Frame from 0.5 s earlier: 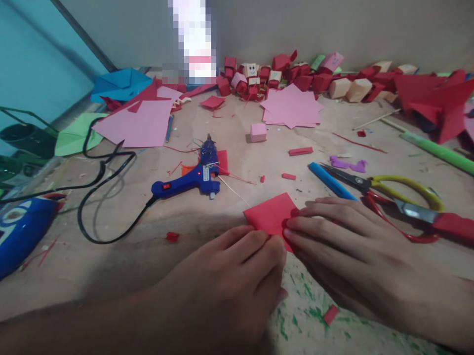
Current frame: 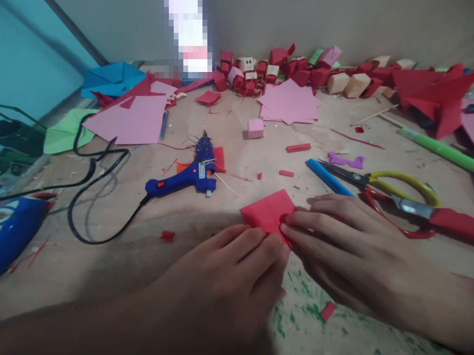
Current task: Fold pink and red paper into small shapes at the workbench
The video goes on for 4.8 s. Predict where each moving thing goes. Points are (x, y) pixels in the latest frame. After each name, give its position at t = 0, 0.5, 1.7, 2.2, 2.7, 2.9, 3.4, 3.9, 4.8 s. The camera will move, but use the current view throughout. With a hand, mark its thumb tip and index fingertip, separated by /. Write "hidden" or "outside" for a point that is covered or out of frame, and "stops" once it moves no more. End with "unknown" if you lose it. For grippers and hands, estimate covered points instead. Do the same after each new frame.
left hand: (282, 281)/(286, 255) (294, 301)/(292, 255) (287, 292)/(291, 252) (288, 292)/(290, 256) (289, 290)/(293, 253) (288, 291)/(293, 251) (287, 290)/(290, 254) (286, 292)/(293, 257) (281, 281)/(284, 260)
right hand: (304, 250)/(286, 239) (304, 251)/(285, 236) (306, 255)/(285, 237) (310, 254)/(287, 237) (318, 260)/(291, 253) (317, 259)/(293, 251) (313, 255)/(292, 248) (313, 252)/(291, 247) (307, 256)/(288, 247)

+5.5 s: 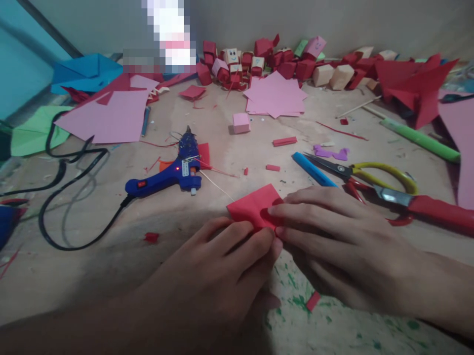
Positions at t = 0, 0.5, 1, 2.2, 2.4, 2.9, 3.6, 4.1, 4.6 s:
small folded red paper: (257, 210) (263, 210) (263, 205) (271, 213) (271, 214) (269, 215) (269, 211) stops
left hand: (275, 290)/(280, 249) (271, 284)/(281, 245) (264, 267)/(269, 241) (257, 250)/(263, 231) (256, 255)/(263, 234) (261, 260)/(265, 239) (260, 261)/(263, 243) (262, 264)/(267, 236) (267, 274)/(271, 239)
right hand: (295, 247)/(277, 236) (302, 210)/(282, 198) (308, 211)/(284, 202) (301, 227)/(283, 228) (302, 231)/(279, 229) (291, 226)/(280, 225) (288, 243)/(271, 236) stops

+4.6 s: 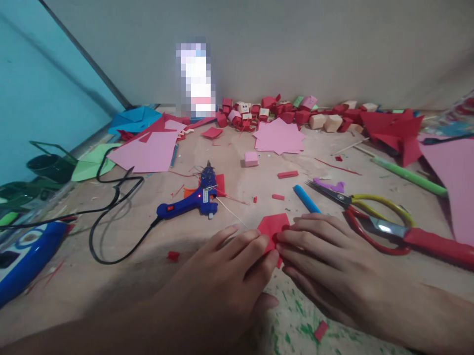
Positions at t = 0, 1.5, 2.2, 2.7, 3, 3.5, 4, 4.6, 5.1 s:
small folded red paper: (273, 235) (276, 235) (275, 244) (277, 243) (277, 242) (272, 244) (269, 244) (269, 245) (273, 244)
left hand: (275, 296)/(278, 262) (274, 293)/(279, 258) (270, 286)/(269, 271) (278, 292)/(271, 263) (279, 284)/(268, 261) (276, 294)/(273, 266) (278, 292)/(274, 262) (282, 298)/(271, 264) (278, 293)/(276, 266)
right hand: (293, 266)/(280, 257) (295, 281)/(283, 280) (296, 243)/(291, 242) (299, 246)/(289, 246) (301, 245)/(289, 245) (309, 257)/(283, 252) (308, 272)/(280, 267) (302, 280)/(276, 265) (306, 285)/(286, 278)

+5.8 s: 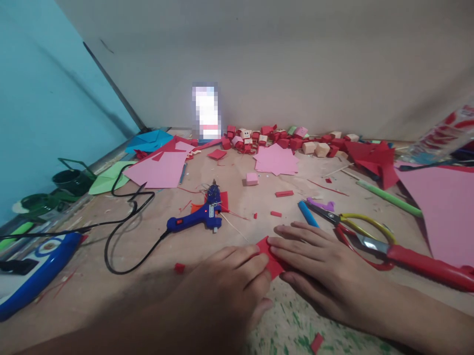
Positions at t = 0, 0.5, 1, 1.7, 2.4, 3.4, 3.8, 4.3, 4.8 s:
small folded red paper: (270, 257) (271, 257) (271, 258) (275, 262) (275, 264) (276, 275) (287, 277) (275, 284) (276, 292)
left hand: (276, 299)/(275, 273) (274, 298)/(275, 266) (273, 294)/(276, 266) (271, 296)/(278, 274) (272, 298)/(281, 276) (240, 297)/(262, 291) (256, 276)/(253, 230) (272, 278)/(276, 273) (263, 282)/(276, 281)
right hand: (289, 270)/(266, 250) (289, 270)/(270, 257) (292, 278)/(283, 280) (289, 262)/(272, 248) (288, 268)/(271, 242) (297, 269)/(306, 329) (299, 292)/(300, 294) (284, 291)/(288, 307) (293, 288)/(276, 304)

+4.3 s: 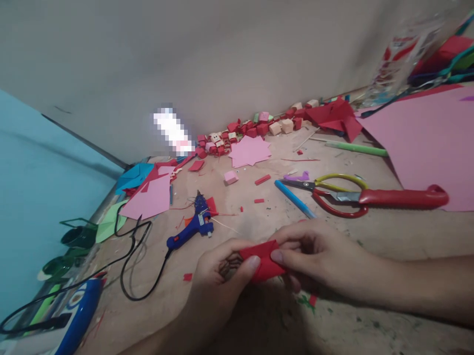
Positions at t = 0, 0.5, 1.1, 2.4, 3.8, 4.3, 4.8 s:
small folded red paper: (261, 260) (261, 267) (262, 265) (266, 269) (241, 234) (237, 229) (243, 230)
left hand: (259, 257)/(263, 252) (252, 262)/(263, 258) (255, 268)/(262, 262) (264, 267)/(270, 283) (239, 238)/(247, 248) (241, 241)/(246, 240) (242, 235)/(244, 240)
right hand: (268, 264)/(273, 275) (266, 258)/(265, 276) (264, 266)/(256, 263) (270, 269)/(287, 292) unknown

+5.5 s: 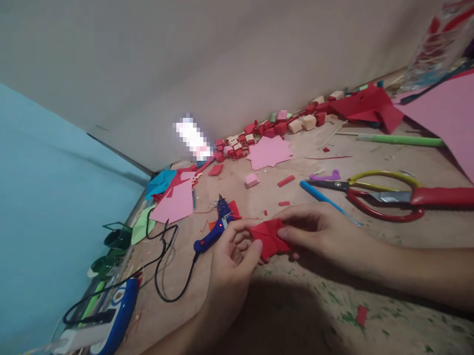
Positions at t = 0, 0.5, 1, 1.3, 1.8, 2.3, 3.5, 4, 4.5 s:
small folded red paper: (270, 239) (272, 245) (271, 246) (271, 248) (269, 252) (268, 244) stops
left hand: (265, 240)/(256, 232) (268, 241)/(261, 239) (273, 245)/(258, 237) (269, 247)/(259, 248) (270, 252)/(263, 254) (274, 242)/(269, 245) (270, 249)/(272, 251) (266, 247)/(272, 253) (269, 248)/(276, 251)
right hand: (272, 232)/(270, 240) (276, 239)/(269, 252) (272, 240)/(255, 244) (276, 241)/(258, 250) (270, 242)/(266, 254) (269, 240)/(267, 250) (271, 252)/(268, 267) (269, 252)/(269, 265) (270, 244)/(273, 257)

